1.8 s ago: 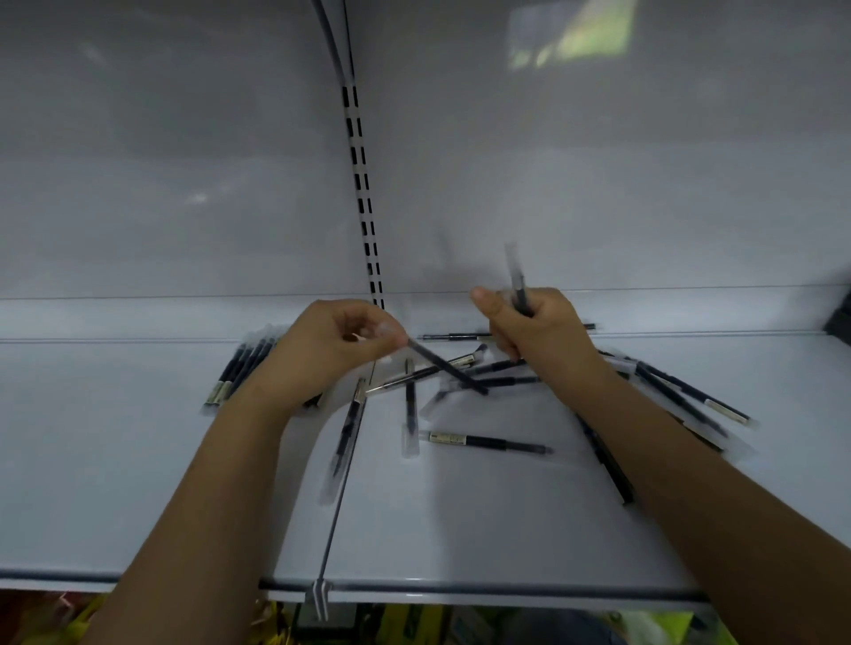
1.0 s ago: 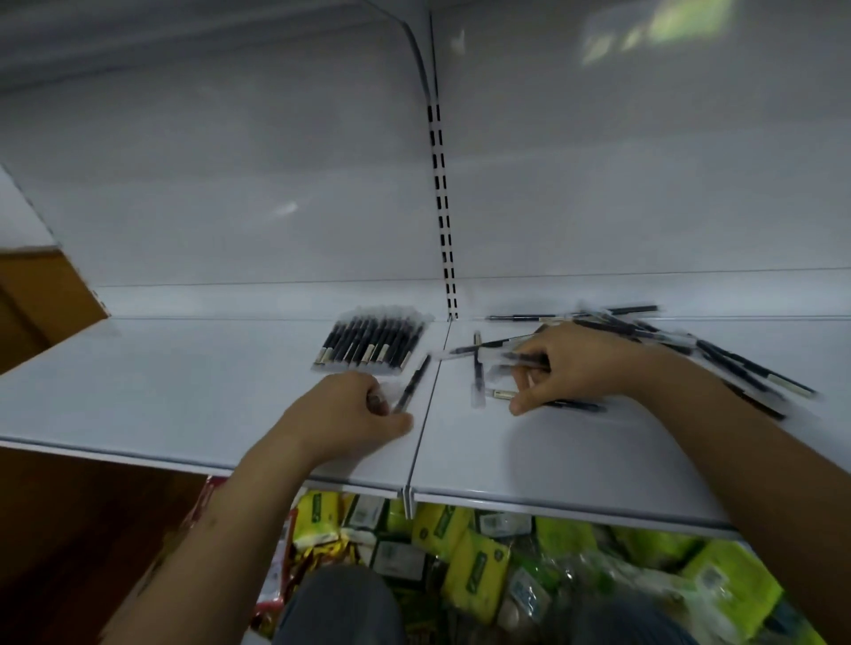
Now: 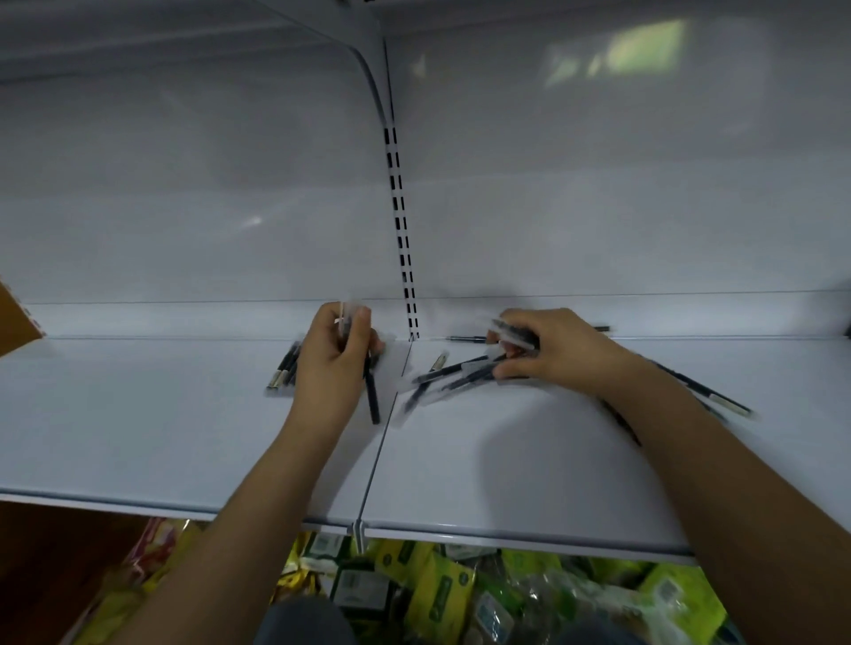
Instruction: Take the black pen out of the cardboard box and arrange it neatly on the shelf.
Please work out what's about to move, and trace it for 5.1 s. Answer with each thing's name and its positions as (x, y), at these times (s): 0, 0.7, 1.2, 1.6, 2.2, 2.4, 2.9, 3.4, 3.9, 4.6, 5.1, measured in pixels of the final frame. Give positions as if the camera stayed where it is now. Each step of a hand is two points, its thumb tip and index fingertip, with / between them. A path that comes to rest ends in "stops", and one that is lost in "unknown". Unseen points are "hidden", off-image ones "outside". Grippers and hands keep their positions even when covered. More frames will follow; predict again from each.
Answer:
bunch of black pens: (519, 338) (528, 328) (521, 300) (513, 310) (516, 311) (509, 315) (544, 285) (532, 333) (526, 314) (591, 264) (596, 264)
bunch of black pens: (351, 339) (350, 355) (380, 372) (389, 367) (401, 368) (370, 333) (411, 311) (387, 319) (424, 330) (385, 301) (414, 324)
left hand: (363, 308)/(366, 326) (364, 329)/(371, 331) (419, 390)/(389, 398) (399, 373)/(386, 386) (421, 382)/(402, 389) (403, 333)/(395, 351) (431, 300)/(418, 324) (410, 294)/(406, 323) (446, 339)/(427, 353) (420, 301)/(417, 304) (435, 315)/(443, 317)
right hand: (492, 373)/(499, 352) (497, 296)/(504, 320) (491, 302)/(486, 317) (492, 315)/(484, 327) (496, 316)/(488, 326) (490, 319)/(488, 332) (525, 284)/(512, 302) (517, 340)/(534, 349) (527, 321)/(524, 319) (572, 258)/(563, 285) (574, 239)/(561, 263)

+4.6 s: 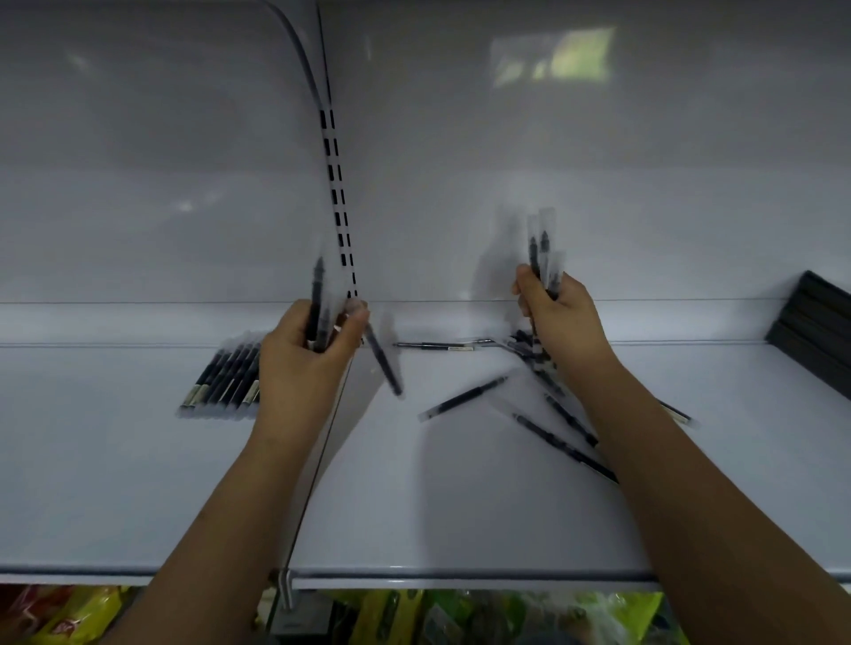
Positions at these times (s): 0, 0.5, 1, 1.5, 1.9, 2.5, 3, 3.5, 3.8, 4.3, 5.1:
bunch of black pens: (543, 270) (548, 271) (688, 375) (572, 375) (537, 405) (518, 361) (353, 339) (306, 367) (303, 377) (291, 386) (299, 385)
bunch of black pens: (320, 309) (354, 334) (378, 349) (458, 357) (452, 383) (377, 357) (152, 341) (163, 373) (165, 376) (153, 384) (156, 384)
left hand: (361, 309)/(358, 311) (378, 324)/(388, 326) (401, 370)/(410, 366) (475, 387)/(449, 384) (456, 409)/(427, 414) (405, 386)/(415, 382) (173, 353)/(160, 381) (171, 391)/(151, 366) (178, 391)/(162, 338) (167, 419)/(179, 354) (164, 405)/(191, 382)
right hand: (524, 264)/(515, 291) (526, 244)/(513, 269) (645, 371)/(638, 405) (557, 407)/(593, 402) (550, 427)/(568, 414) (489, 385)/(484, 392) (318, 350)/(338, 371) (278, 374)/(339, 348) (256, 390)/(324, 351) (251, 430)/(282, 358) (275, 415)/(302, 357)

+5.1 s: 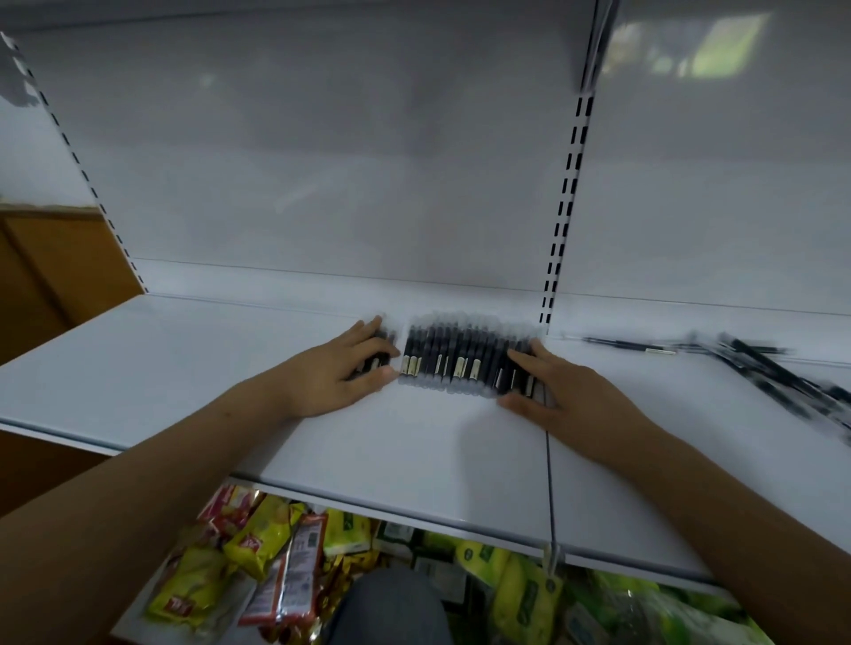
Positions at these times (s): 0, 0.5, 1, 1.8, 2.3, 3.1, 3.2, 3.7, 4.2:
bunch of black pens: hidden hidden hidden (626, 345) (639, 352) (650, 352) (658, 336) (696, 365) (670, 305)
bunch of black pens: hidden hidden hidden hidden (793, 364) (780, 373) (778, 369) (804, 353) (792, 345)
left hand: (392, 371)/(402, 353) (379, 381)/(385, 320) (383, 377)/(397, 338) (516, 391)/(526, 369) (615, 350)/(604, 341) (618, 350)/(626, 343) (629, 334)/(641, 328) (727, 384)/(676, 376) (699, 294)/(662, 301)
right hand: (500, 395)/(507, 342) (500, 392)/(511, 336) (499, 390)/(509, 339) (665, 351)/(668, 314) (805, 410)/(823, 393) (831, 379)/outside (836, 380)/outside outside (849, 345)/outside

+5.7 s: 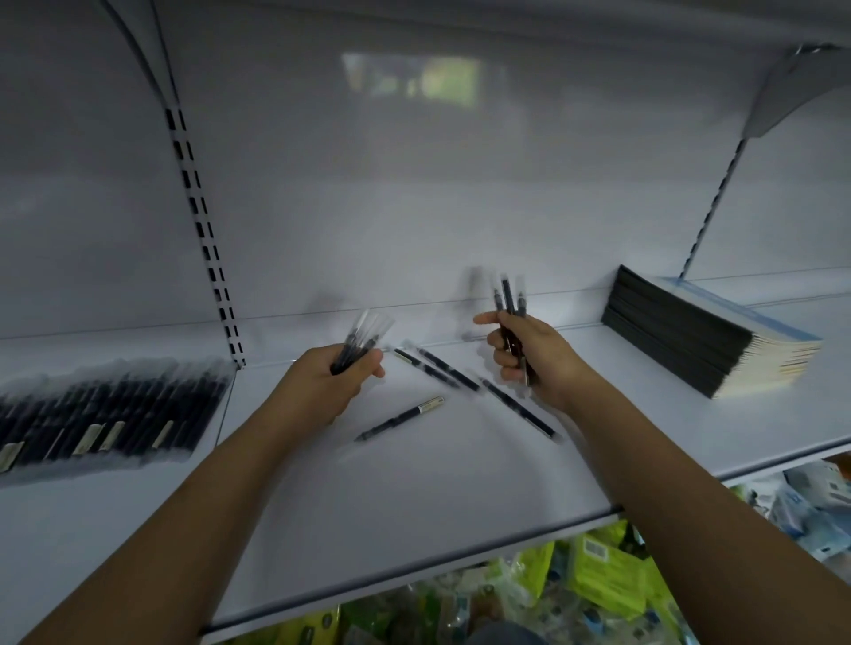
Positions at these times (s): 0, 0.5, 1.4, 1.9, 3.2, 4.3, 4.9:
bunch of black pens: (356, 346) (360, 350) (363, 355) (362, 355) (365, 363) (344, 334) (347, 339)
bunch of black pens: (512, 326) (518, 346) (535, 323) (547, 335) (494, 359) (501, 316) (448, 334)
black pen: (447, 368) (447, 368) (447, 368) (447, 368) (447, 368) (447, 368) (465, 376)
left hand: (376, 346)/(382, 371) (374, 357)/(382, 377) (376, 363)/(384, 383) (375, 361)/(384, 383) (375, 375)/(373, 393) (365, 333)/(363, 352) (367, 345)/(363, 357)
right hand: (500, 316)/(478, 322) (498, 341)/(491, 337) (528, 321)/(505, 305) (509, 299)/(537, 322) (474, 394)/(519, 387) (481, 319)/(485, 337) (443, 360)/(464, 354)

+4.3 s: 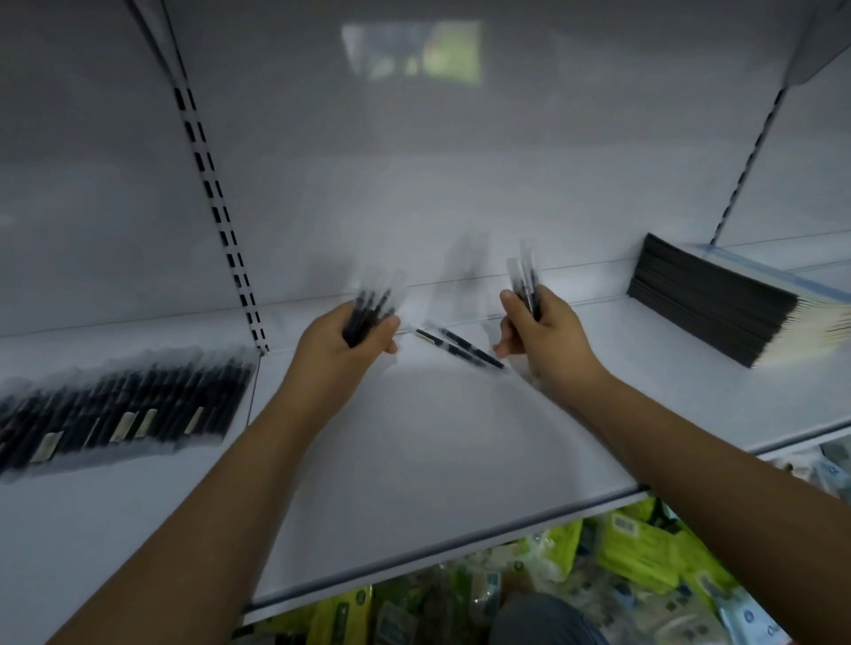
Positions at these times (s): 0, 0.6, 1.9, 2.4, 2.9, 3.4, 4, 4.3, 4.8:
row of black pens: (117, 411) (117, 411) (117, 411) (117, 411) (117, 411) (87, 412) (94, 413) (93, 407) (79, 413)
bunch of black pens: (367, 314) (370, 319) (391, 313) (9, 360) (14, 398) hidden hidden hidden hidden
bunch of black pens: (527, 290) (471, 312) (515, 304) (292, 335) (176, 395) hidden hidden hidden hidden
black pen: (469, 347) (491, 353) hidden hidden hidden hidden hidden hidden hidden
left hand: (388, 312)/(386, 332) (390, 325)/(386, 337) (408, 336)/(412, 334) (23, 376)/(10, 403) (28, 422)/outside (17, 416)/(33, 370) (19, 429)/(26, 388) (47, 410)/(31, 366) (10, 418)/(18, 378)
right hand: (505, 294)/(510, 313) (466, 339)/(488, 332) (495, 323)/(502, 328) (281, 357)/(293, 379) (139, 385)/(191, 373) (95, 413)/(130, 354) (41, 437)/(122, 365) (0, 452)/(121, 362) (32, 422)/(104, 361)

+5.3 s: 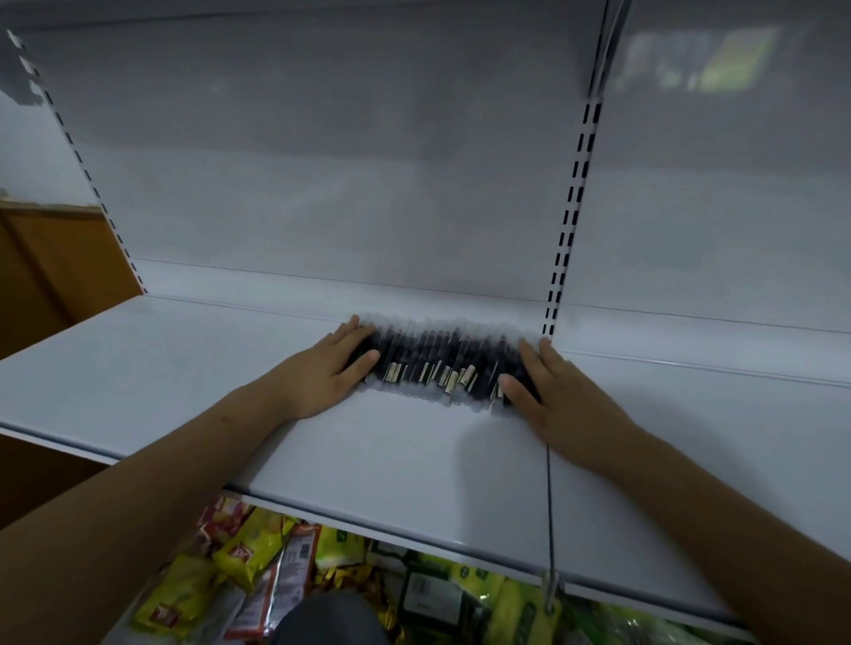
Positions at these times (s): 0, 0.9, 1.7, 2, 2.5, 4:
row of black pens: (439, 362) (418, 358) (425, 355) (447, 360) (435, 355) hidden
left hand: (375, 355)/(371, 325) (369, 383)/(385, 329) (373, 358)/(383, 329) (370, 348)/(375, 319) (490, 398)/(501, 348) unknown
right hand: (503, 382)/(521, 338) (454, 396)/(470, 325) (435, 373)/(450, 313) (512, 409)/(528, 333) (504, 397)/(519, 341) outside

